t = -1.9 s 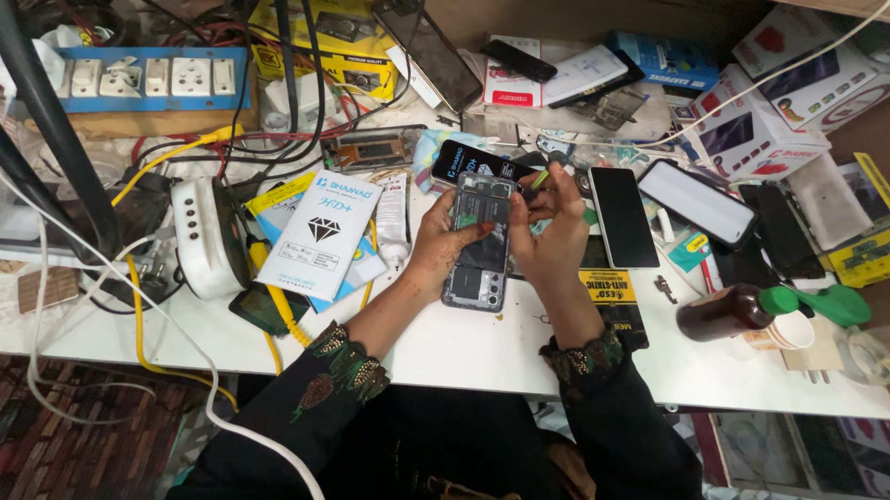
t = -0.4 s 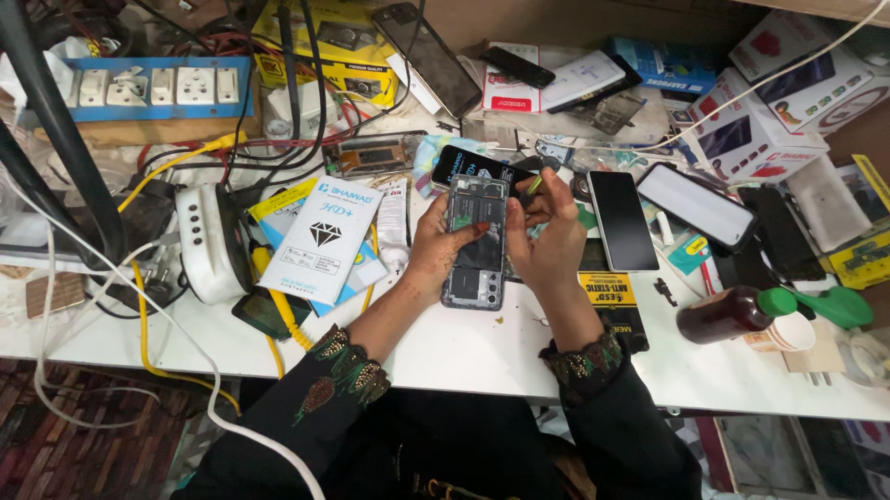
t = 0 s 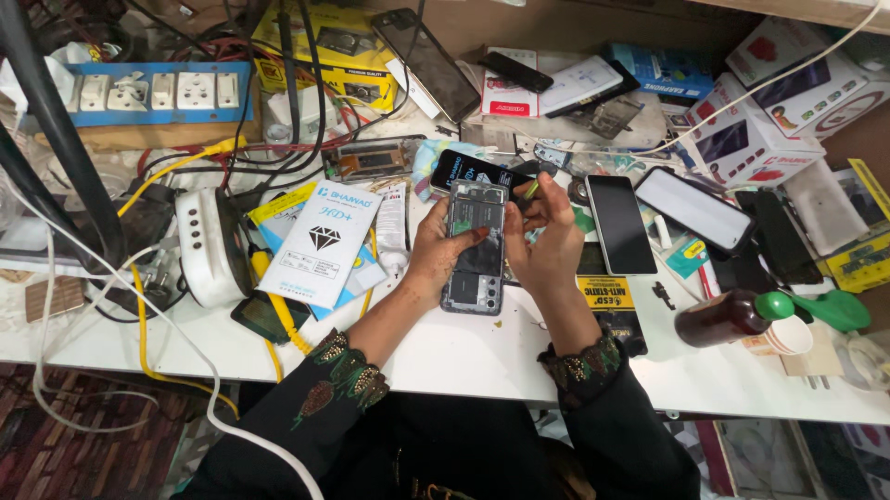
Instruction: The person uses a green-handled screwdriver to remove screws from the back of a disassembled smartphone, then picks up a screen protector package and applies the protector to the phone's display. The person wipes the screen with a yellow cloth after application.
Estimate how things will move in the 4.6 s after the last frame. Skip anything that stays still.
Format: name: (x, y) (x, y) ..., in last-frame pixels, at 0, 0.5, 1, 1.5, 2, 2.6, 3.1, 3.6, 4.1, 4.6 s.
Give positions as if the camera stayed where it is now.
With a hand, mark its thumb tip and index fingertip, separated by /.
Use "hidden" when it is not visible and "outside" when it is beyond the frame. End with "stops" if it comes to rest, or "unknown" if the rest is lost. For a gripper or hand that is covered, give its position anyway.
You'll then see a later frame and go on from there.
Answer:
disassembled smartphone: (474, 247) (471, 240) (472, 242) (479, 252) stops
green-handled screwdriver: (531, 187) (546, 179) (535, 175) (588, 173) (579, 180) (577, 180) (572, 180) (563, 181) stops
left hand: (486, 233)/(477, 200) (480, 226)/(468, 196) (482, 227)/(471, 196) (490, 240)/(486, 206) (500, 250)/(500, 213) (498, 252)/(498, 212) (501, 252)/(501, 213) (500, 250)/(497, 207) (499, 247)/(493, 203) (496, 247)/(490, 201)
right hand: (508, 207)/(548, 175) (528, 203)/(523, 187) (531, 195)/(543, 164) (557, 185)/(640, 157) (543, 187)/(623, 164) (539, 188)/(623, 161) (537, 189)/(616, 164) (535, 192)/(599, 169) (544, 189)/(607, 164) (542, 190)/(596, 171)

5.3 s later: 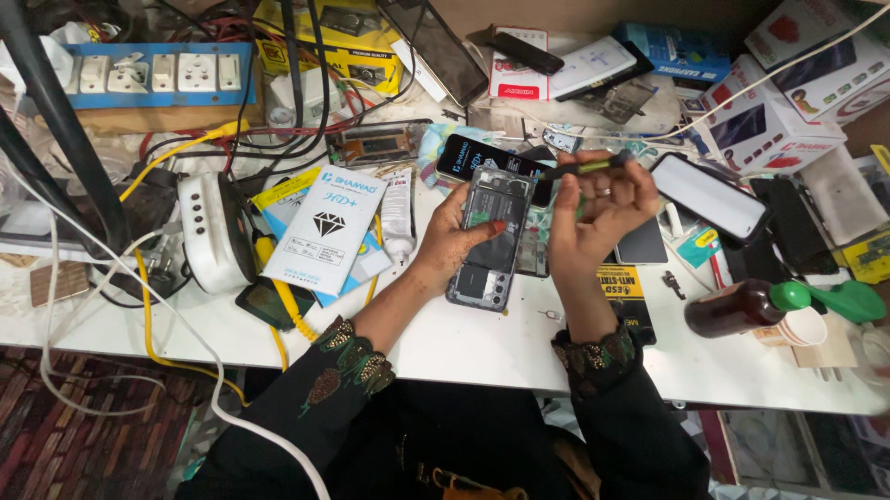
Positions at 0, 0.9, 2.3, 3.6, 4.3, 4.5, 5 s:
disassembled smartphone: (491, 239) (427, 179) (515, 220) (514, 235) (505, 252) (505, 253) (493, 231)
green-handled screwdriver: (584, 167) (526, 264) (568, 242) (568, 248) (573, 237) (574, 234) (578, 226)
left hand: (504, 227)/(497, 189) (412, 175)/(393, 159) (454, 201)/(447, 157) (440, 172)/(440, 138) (509, 225)/(516, 207) (521, 253)/(531, 221) (501, 210)/(507, 199)
right hand: (568, 180)/(628, 164) (482, 203)/(478, 225) (555, 188)/(558, 187) (551, 198)/(545, 199) (541, 210)/(530, 204) (534, 212)/(525, 205) (581, 171)/(569, 164)

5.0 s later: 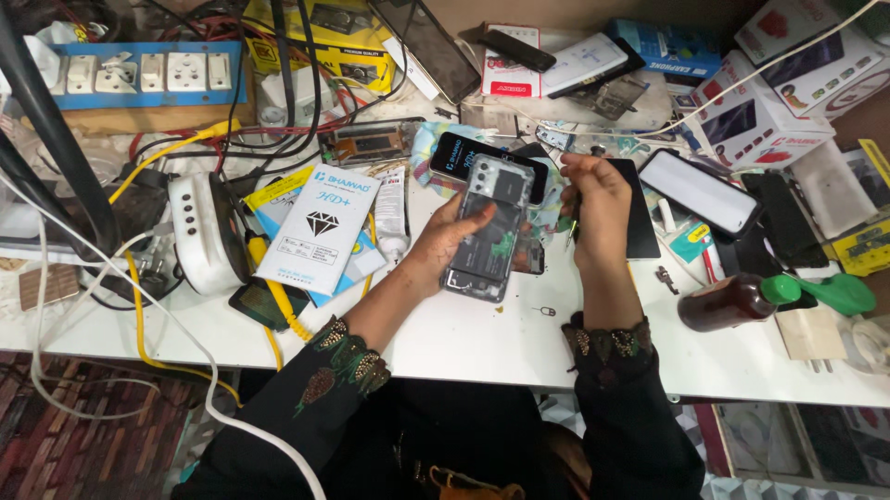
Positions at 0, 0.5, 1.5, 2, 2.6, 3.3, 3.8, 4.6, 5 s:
green-handled screwdriver: (573, 222) (571, 172) (601, 158) (598, 157) (570, 174) (555, 172) (561, 182) (556, 174) (550, 179)
left hand: (495, 206)/(502, 196) (487, 208)/(489, 187) (505, 240)/(513, 200) (507, 241)/(515, 200) (505, 242)/(513, 202) (504, 238)/(508, 207) (505, 237)/(508, 204) (498, 226)/(497, 194) (494, 226)/(492, 194)
right hand: (576, 166)/(563, 160) (561, 181)/(581, 124) (566, 163)/(662, 136) (561, 164)/(657, 137) (543, 184)/(610, 156) (541, 181)/(592, 155) (537, 184)/(601, 173) (542, 185)/(591, 163) (531, 189)/(581, 165)

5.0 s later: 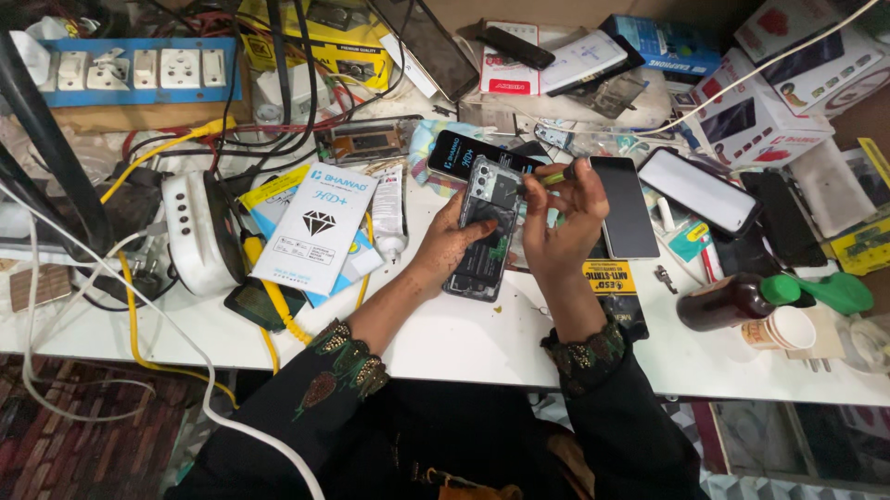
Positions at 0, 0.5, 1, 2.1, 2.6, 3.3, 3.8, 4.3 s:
disassembled smartphone: (484, 229) (484, 228) (483, 228) (482, 226) (484, 226) (485, 229) (490, 232) (495, 245)
green-handled screwdriver: (551, 178) (544, 182) (542, 182) (545, 184) (548, 184) (557, 180) (592, 159) (582, 158)
left hand: (494, 225)/(492, 193) (497, 222)/(492, 192) (495, 222)/(491, 187) (493, 219)/(489, 188) (494, 219)/(490, 188) (497, 220)/(496, 193) (499, 227)/(499, 192) (502, 244)/(510, 202)
right hand: (532, 188)/(582, 164) (525, 190)/(572, 167) (526, 193)/(571, 169) (526, 192)/(572, 173) (528, 193)/(572, 170) (545, 186)/(586, 171) (575, 167)/(646, 139) (548, 169)/(638, 139)

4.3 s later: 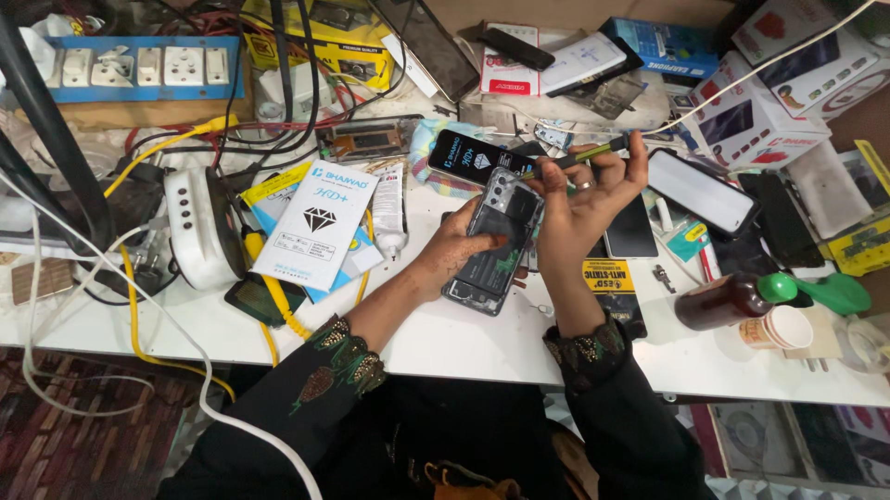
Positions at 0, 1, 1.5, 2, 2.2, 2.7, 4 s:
disassembled smartphone: (494, 242) (497, 246) (493, 241) (481, 229) stops
green-handled screwdriver: (581, 154) (545, 171) (560, 178) (544, 183) (544, 183) (580, 166) (558, 172)
left hand: (501, 241)/(508, 199) (511, 244)/(512, 207) (506, 241)/(509, 202) (491, 225)/(487, 188) (494, 225)/(490, 190) stops
right hand: (547, 166)/(637, 136) (534, 184)/(574, 162) (534, 184)/(596, 173) (530, 186)/(575, 172) (528, 186)/(572, 170) (560, 173)/(625, 151) (525, 190)/(597, 158)

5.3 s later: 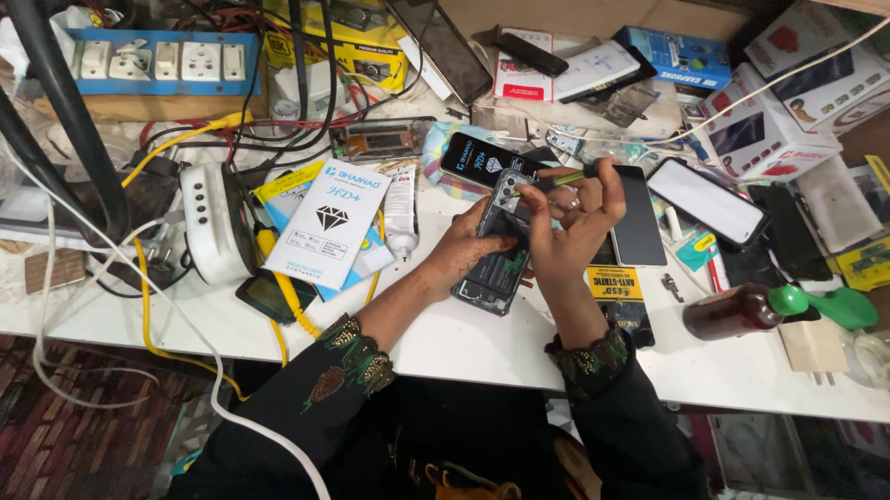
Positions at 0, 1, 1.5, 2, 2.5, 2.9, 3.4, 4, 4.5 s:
green-handled screwdriver: (563, 179) (538, 188) (539, 185) (563, 182) (572, 174) (578, 189) (571, 188) stops
right hand: (537, 195)/(605, 165) (524, 197)/(573, 171) (526, 196)/(568, 175) (534, 187)/(602, 172) (554, 174)/(609, 154) (587, 173)/(619, 167) (568, 178)/(616, 162) (563, 181)/(610, 162) (557, 181)/(604, 162)

